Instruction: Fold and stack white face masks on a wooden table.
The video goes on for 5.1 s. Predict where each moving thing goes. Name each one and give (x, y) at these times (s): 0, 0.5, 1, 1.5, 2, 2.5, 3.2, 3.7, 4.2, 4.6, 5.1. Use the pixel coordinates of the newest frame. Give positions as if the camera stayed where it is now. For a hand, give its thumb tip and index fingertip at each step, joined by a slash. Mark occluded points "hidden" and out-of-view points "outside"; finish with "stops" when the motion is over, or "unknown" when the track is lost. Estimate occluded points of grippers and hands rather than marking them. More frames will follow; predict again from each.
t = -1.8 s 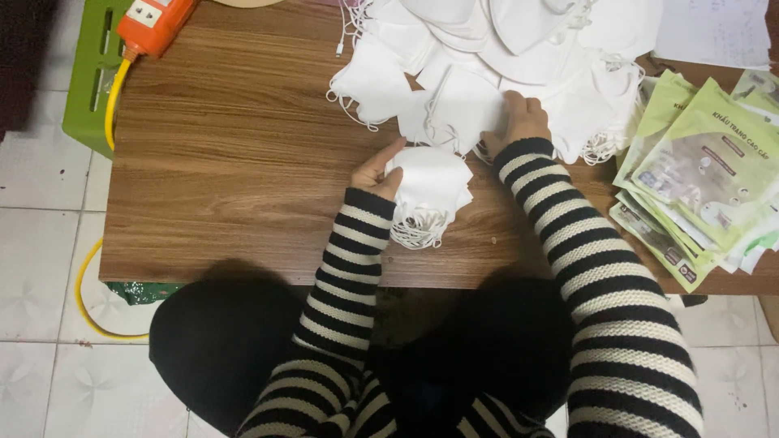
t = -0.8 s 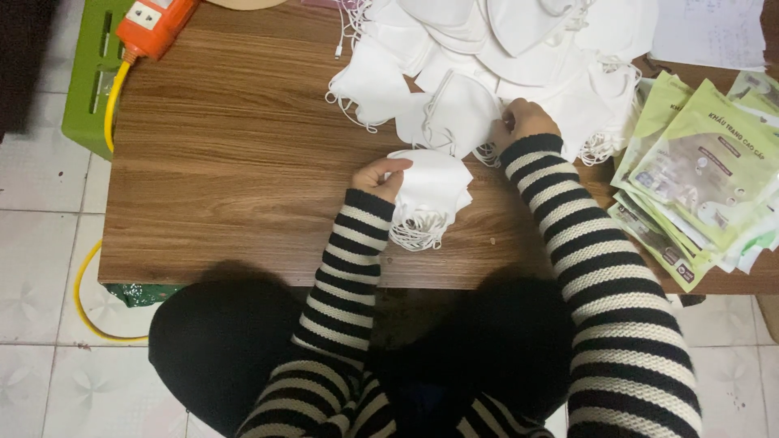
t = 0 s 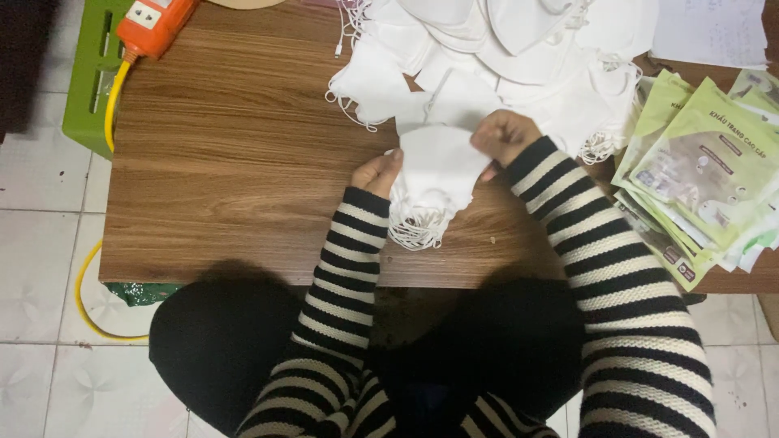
thick stack of white face masks: (426, 209) (429, 195) (432, 193) (431, 192) (427, 211) stops
white face mask: (439, 163) (432, 179) (433, 178) (433, 179) hidden hidden hidden hidden hidden hidden hidden
white face mask: (464, 97) (464, 97) (464, 97) (477, 92) (433, 156) (428, 165) (435, 172) (429, 172) hidden hidden hidden
white face mask: hidden hidden hidden hidden (465, 96) (465, 96) (457, 117) (486, 75) (441, 165) (435, 170) (388, 139)
left hand: (399, 155)/(401, 154) (403, 162)/(403, 161) (402, 163)/(407, 166) (400, 161)/(405, 155) (393, 149)/(396, 140) (393, 152)/(393, 134) (401, 156)/(400, 136) (391, 155)/(397, 139) (394, 149)/(394, 136) (403, 151)/(402, 137) (350, 141)/(349, 133)
right hand: (471, 137)/(475, 135) (480, 130)/(496, 108) (484, 132)/(503, 102) (517, 84)/(518, 91) (463, 139)/(464, 138) (452, 131)/(456, 131) (479, 126)/(489, 112) (525, 80)/(525, 81) (463, 144)/(463, 145) (450, 152)/(452, 151) (428, 166)/(443, 148)

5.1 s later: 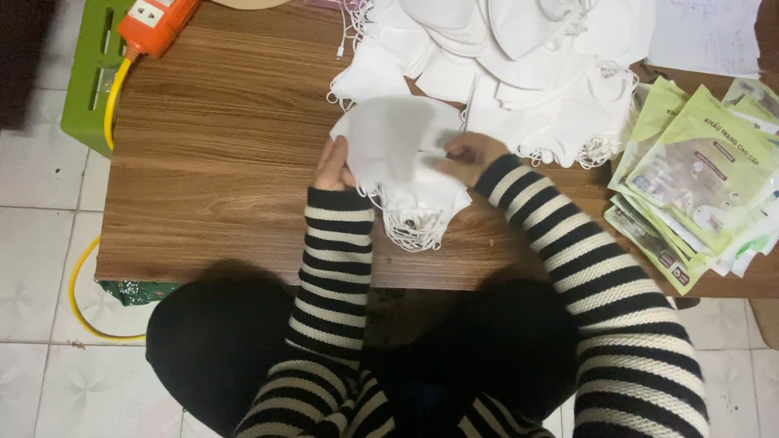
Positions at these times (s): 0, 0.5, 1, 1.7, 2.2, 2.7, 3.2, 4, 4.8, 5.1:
thick stack of white face masks: (428, 197) (420, 193) (441, 153) (484, 111) stops
white face mask: (389, 140) (371, 136) (371, 137) (411, 167) (400, 167) hidden hidden hidden hidden hidden
white face mask: hidden hidden hidden (499, 111) (457, 155) (432, 178) (429, 179) (430, 179) (426, 178) (413, 174)
left hand: (351, 141)/(350, 134) (348, 139)/(350, 131) (349, 141)/(354, 133) (377, 149)/(374, 143) (383, 151)/(382, 142) (396, 154)/(398, 145) (396, 154)/(400, 144) (398, 158)/(397, 144) (395, 166)/(405, 150) (388, 162)/(394, 147)
right hand: (429, 167)/(443, 150) (415, 207)/(430, 170) (458, 158)/(473, 124) (529, 93)/(532, 90) (468, 134)/(476, 123) (438, 158)/(448, 153) (435, 160)/(440, 153) (465, 123)/(469, 121) (500, 132)/(526, 93) (517, 100)/(523, 97)

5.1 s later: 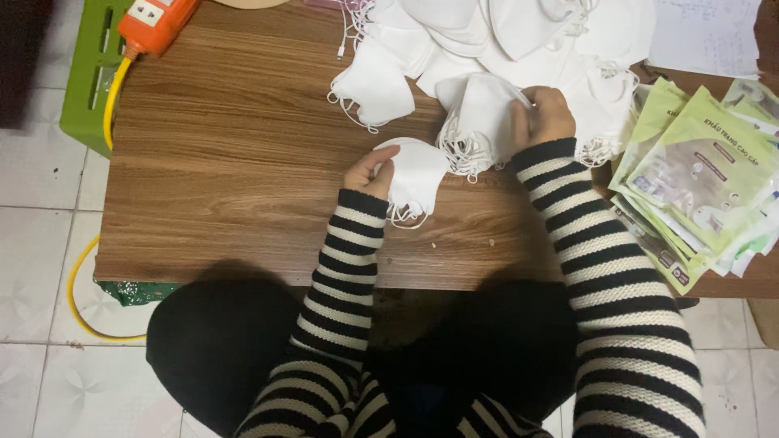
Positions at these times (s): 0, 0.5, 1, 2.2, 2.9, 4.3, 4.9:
white face mask: (414, 174) (395, 178) hidden hidden hidden hidden hidden
white face mask: (489, 112) (443, 163) (427, 179) (403, 171) (415, 180) hidden hidden
white face mask: hidden (489, 104) (489, 104) (489, 104) (489, 104) (441, 175) (434, 180)
left hand: (389, 162)/(395, 147) (391, 149)/(399, 145) (402, 153)/(404, 150) (380, 149)/(383, 145) (391, 155)/(396, 158) (396, 148)/(408, 142) (408, 154)/(415, 145)
right hand: (518, 101)/(524, 98) (448, 144)/(455, 135) (430, 160)/(437, 156) (457, 126)/(455, 117) (493, 133)/(517, 85) (452, 151)/(452, 140) (440, 156)/(443, 148)

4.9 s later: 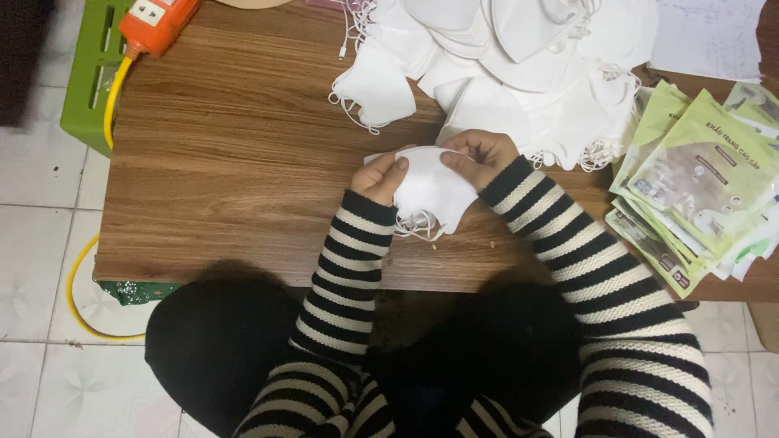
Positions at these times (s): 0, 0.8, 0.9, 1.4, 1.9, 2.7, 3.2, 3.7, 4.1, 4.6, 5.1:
white face mask: (433, 185) (425, 183) (426, 184) (415, 182) hidden hidden hidden hidden hidden hidden hidden
white face mask: (489, 109) (489, 109) (489, 109) (482, 118) (434, 177) (423, 182) (422, 182) (417, 183) hidden hidden hidden
white face mask: hidden hidden hidden hidden (483, 112) (483, 112) (483, 112) (478, 119) (439, 171) (428, 182) (427, 184)
left hand: (407, 157)/(414, 149) (398, 157)/(405, 151) (397, 157)/(403, 150) (389, 155)/(396, 148) (393, 151)/(402, 145) (398, 158)/(403, 147) (398, 156)/(401, 147) (390, 159)/(393, 149) (390, 155)/(395, 144) (398, 159)/(398, 146) (397, 164)/(399, 149)
right hand: (439, 160)/(443, 151) (488, 147)/(514, 100) (490, 146)/(518, 97) (510, 103)/(515, 99) (447, 155)/(451, 151) (471, 126)/(483, 111) (489, 143)/(516, 100) (509, 103)/(510, 102) (455, 145)/(458, 140) (437, 160)/(441, 157) (491, 146)/(516, 104)

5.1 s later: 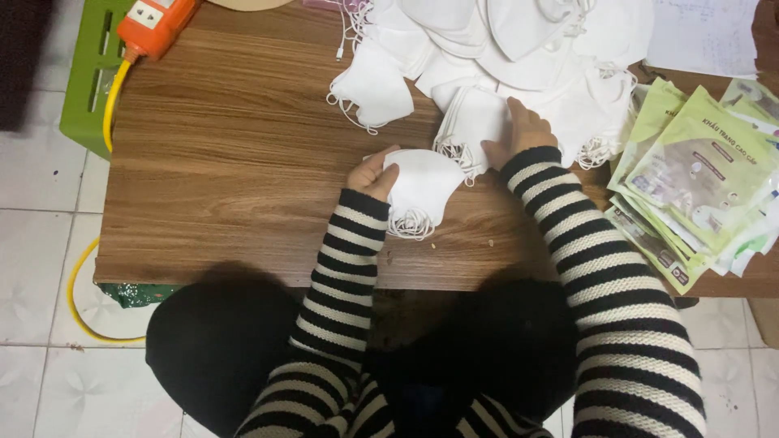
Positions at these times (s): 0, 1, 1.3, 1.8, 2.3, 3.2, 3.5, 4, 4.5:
white face mask: (478, 119) (439, 179) (432, 185) (424, 180) (428, 180) (397, 184) hidden hidden hidden
white face mask: hidden (481, 114) (481, 114) (481, 114) (477, 119) (444, 173) (434, 178) (429, 181) (427, 181)
right hand: (488, 145)/(512, 102) (445, 158)/(450, 152) (440, 153)/(444, 149) (486, 142)/(509, 100) (487, 144)/(508, 102) (454, 154)/(457, 150) (443, 162)/(449, 159) (488, 139)/(515, 101) (500, 132)/(510, 107)

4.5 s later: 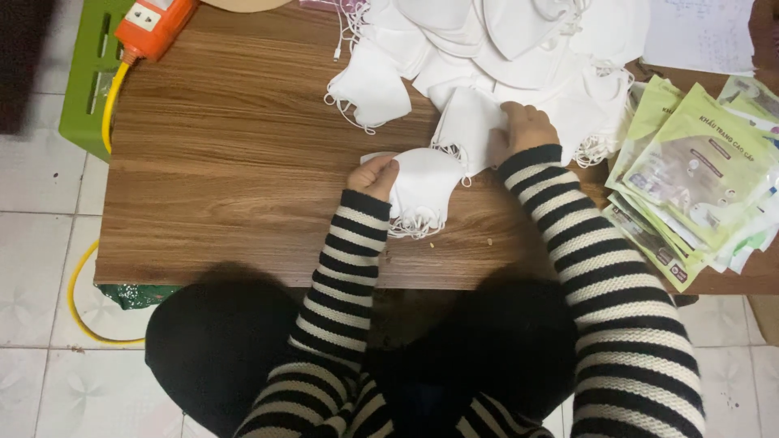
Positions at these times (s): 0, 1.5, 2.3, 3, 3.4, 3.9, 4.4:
right hand: (498, 133)/(508, 108) (580, 227)/(589, 220) (593, 255)/(593, 240) (602, 238)/(611, 242) (583, 241)/(586, 223) (589, 243)/(594, 240) (650, 204)/(653, 206)

